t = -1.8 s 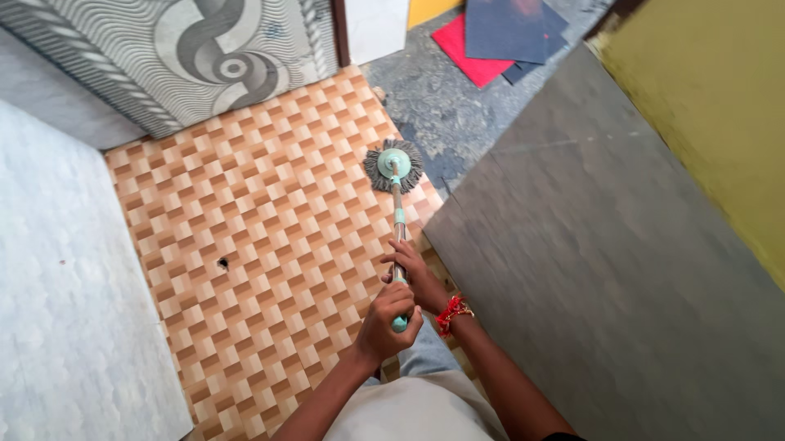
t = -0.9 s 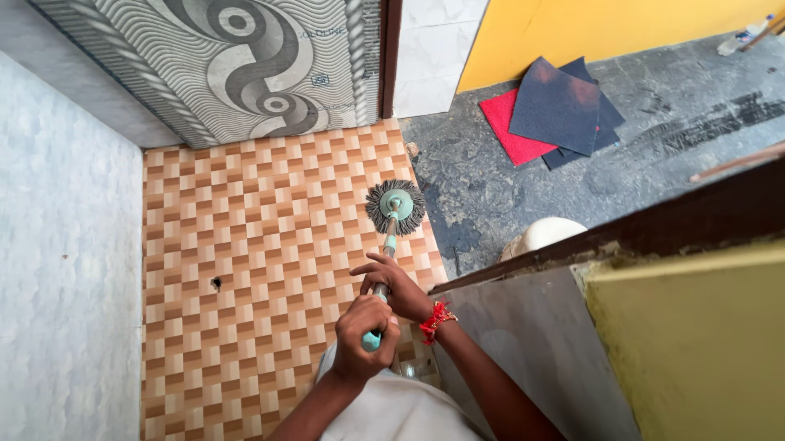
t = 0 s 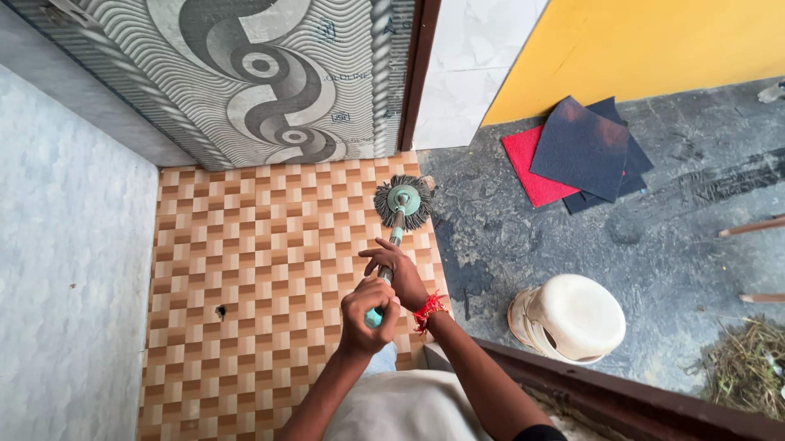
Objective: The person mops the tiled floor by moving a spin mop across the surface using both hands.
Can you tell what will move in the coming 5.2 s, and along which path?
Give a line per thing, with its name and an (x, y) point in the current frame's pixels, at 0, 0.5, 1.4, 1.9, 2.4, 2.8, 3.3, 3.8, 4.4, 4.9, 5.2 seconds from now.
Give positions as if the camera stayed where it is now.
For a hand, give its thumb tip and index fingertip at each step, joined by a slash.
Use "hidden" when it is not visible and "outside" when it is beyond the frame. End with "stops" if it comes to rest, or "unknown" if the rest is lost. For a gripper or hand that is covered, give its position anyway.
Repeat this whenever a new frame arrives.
spin mop with teal handle and round grey head: (397, 229) (390, 175) (362, 118) (350, 72) (345, 59) (299, 36) (207, 37) (63, 56) (113, 63) (177, 43) (251, 74)
left hand: (392, 297)/(383, 311) (377, 217)/(368, 229) (337, 89)/(340, 103) (316, 11)/(318, 28) outside/(307, 6) outside outside outside (139, 33)/(131, 51) outside outside
right hand: (376, 269)/(372, 271) (367, 214)/(365, 210) (349, 145)/(354, 137) (346, 110)/(350, 111) (352, 101)/(354, 104) (317, 79)/(322, 83) (242, 83)/(243, 80) (112, 105)/(98, 87) (161, 89)/(172, 100) (248, 88)/(239, 93) (321, 110)/(320, 113)

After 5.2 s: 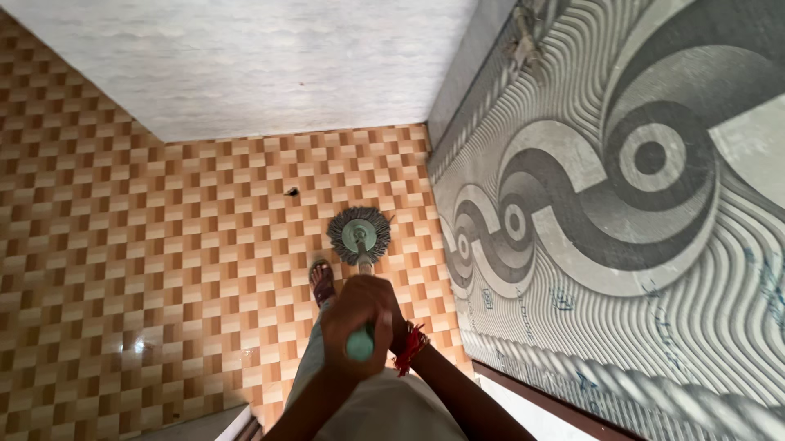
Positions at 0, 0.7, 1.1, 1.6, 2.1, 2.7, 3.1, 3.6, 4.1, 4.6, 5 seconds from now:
spin mop with teal handle and round grey head: (364, 263) (371, 203) (363, 209) (327, 230) (330, 192) (262, 234) (281, 256) (249, 398) outside outside outside
left hand: (384, 311)/(380, 326) (406, 284)/(392, 279) (412, 306)/(401, 304) (378, 325)/(362, 329) (360, 277)/(347, 284) (282, 317)/(266, 312) (305, 340)/(294, 334) outside outside outside outside
right hand: (363, 310)/(363, 307) (380, 253)/(380, 231) (360, 266)/(364, 262) (332, 275)/(344, 284) (329, 252)/(343, 248) (291, 278)/(284, 267) (308, 295)/(302, 291) (282, 416)/(268, 413) outside outside outside

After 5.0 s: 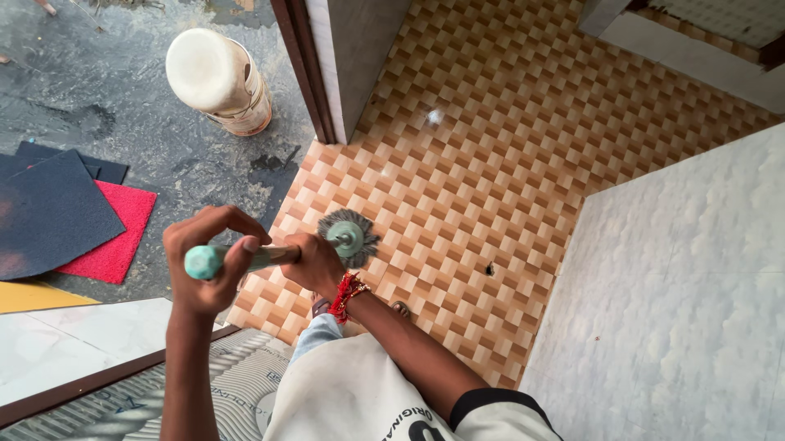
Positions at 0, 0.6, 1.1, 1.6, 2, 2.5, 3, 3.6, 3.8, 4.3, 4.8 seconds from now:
spin mop with teal handle and round grey head: (290, 255) (402, 225) (489, 219) (484, 214) (489, 213) (451, 205) (339, 152) (330, 139) (327, 132) (361, 177) (450, 227)
left hand: (262, 235)/(259, 236) (375, 180)/(377, 191) (405, 184)/(415, 198) (417, 193)/(425, 200) (439, 213)/(441, 207) (403, 179)/(400, 188) (360, 120)/(336, 143) (358, 182)/(350, 174) (355, 167)/(323, 146) (324, 144)/(303, 133) (406, 189)/(411, 198)
right hand: (283, 252)/(290, 254) (388, 227)/(392, 232) (433, 220)/(438, 226) (441, 227)/(447, 225) (448, 230)/(455, 225) (412, 202)/(416, 199) (356, 183)/(360, 173) (340, 187)/(338, 182) (337, 187)/(338, 177) (358, 196)/(366, 195) (435, 243)/(445, 241)

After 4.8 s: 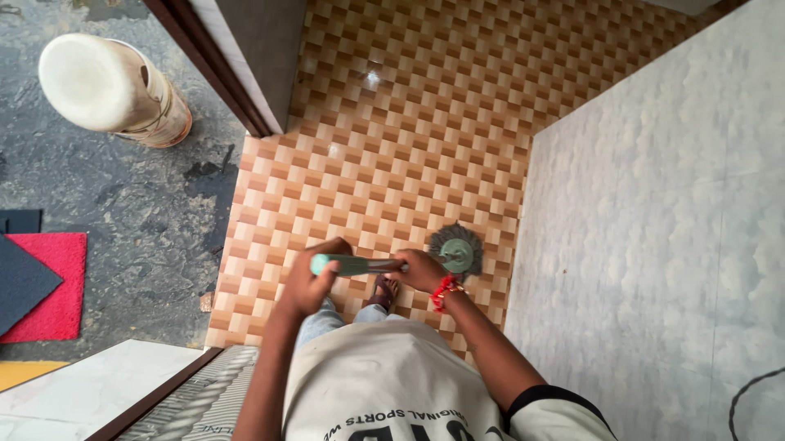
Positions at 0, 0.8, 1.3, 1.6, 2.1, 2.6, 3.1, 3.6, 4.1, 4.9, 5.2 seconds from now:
spin mop with teal handle and round grey head: (397, 266) (424, 277) (356, 268) (313, 247) (314, 247) (359, 269) (414, 267) (372, 269) (267, 259) (230, 254) (292, 287)
left hand: (336, 261)/(346, 260) (406, 294)/(399, 273) (354, 296)/(326, 262) (368, 305)/(338, 287) (368, 301)/(351, 287) (317, 274)/(317, 265) (336, 296)/(350, 282) (294, 301)/(305, 290) (200, 315)/(197, 310) (311, 316)/(293, 302) (304, 298)/(293, 285)
right hand: (389, 277)/(398, 270) (418, 280)/(413, 273) (345, 280)/(346, 272) (315, 280)/(312, 271) (327, 288)/(330, 279) (352, 279)/(359, 276) (383, 290)/(391, 275) (331, 293)/(318, 280) (225, 294)/(220, 243) (259, 292)/(260, 269) (282, 283)/(288, 267)

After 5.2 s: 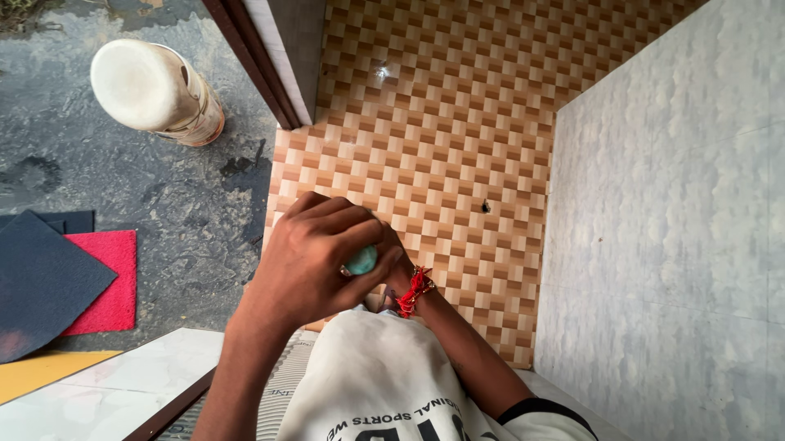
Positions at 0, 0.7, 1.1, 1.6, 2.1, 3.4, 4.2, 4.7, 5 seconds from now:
spin mop with teal handle and round grey head: (361, 260) (468, 218) (495, 210) (512, 172) (539, 168) (530, 126) (369, 120) (405, 115) (447, 108)
left hand: (390, 261)/(379, 250) (419, 259)/(415, 264) (440, 277)/(453, 261) (477, 204)/(478, 186) (501, 196)/(505, 191) (501, 108)/(491, 118) (480, 176)/(464, 172) (473, 155)/(455, 149) (454, 142)/(450, 133)
right hand: (341, 261)/(344, 246) (411, 241)/(426, 239) (459, 250)/(464, 239) (474, 202)/(475, 184) (490, 190)/(498, 195) (465, 154)/(466, 147) (379, 180)/(373, 173) (393, 169)/(392, 167) (407, 174)/(415, 166)

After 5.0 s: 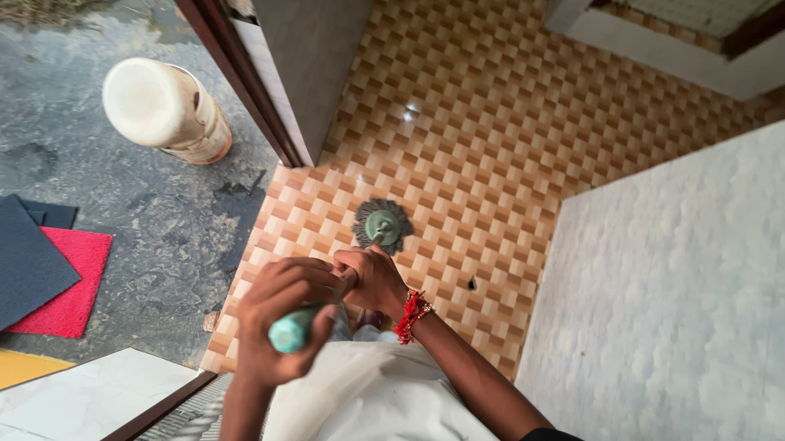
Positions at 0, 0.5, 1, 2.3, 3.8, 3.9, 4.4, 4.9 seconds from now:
spin mop with teal handle and round grey head: (375, 243) (426, 262) (432, 247) (246, 211) (310, 176) (303, 180) (251, 200) (294, 169)
left hand: (336, 314)/(334, 303) (335, 299)/(341, 299) (357, 297)/(363, 284) (225, 276)/(226, 289) (317, 275)/(306, 262) (312, 273)/(300, 265) (262, 274)/(247, 278) (300, 260)/(295, 252)
right hand: (334, 285)/(346, 278) (374, 281)/(383, 283) (368, 278)/(368, 266) (235, 292)/(230, 282) (318, 252)/(302, 234) (307, 252)/(294, 238) (243, 272)/(247, 262) (305, 239)/(291, 227)

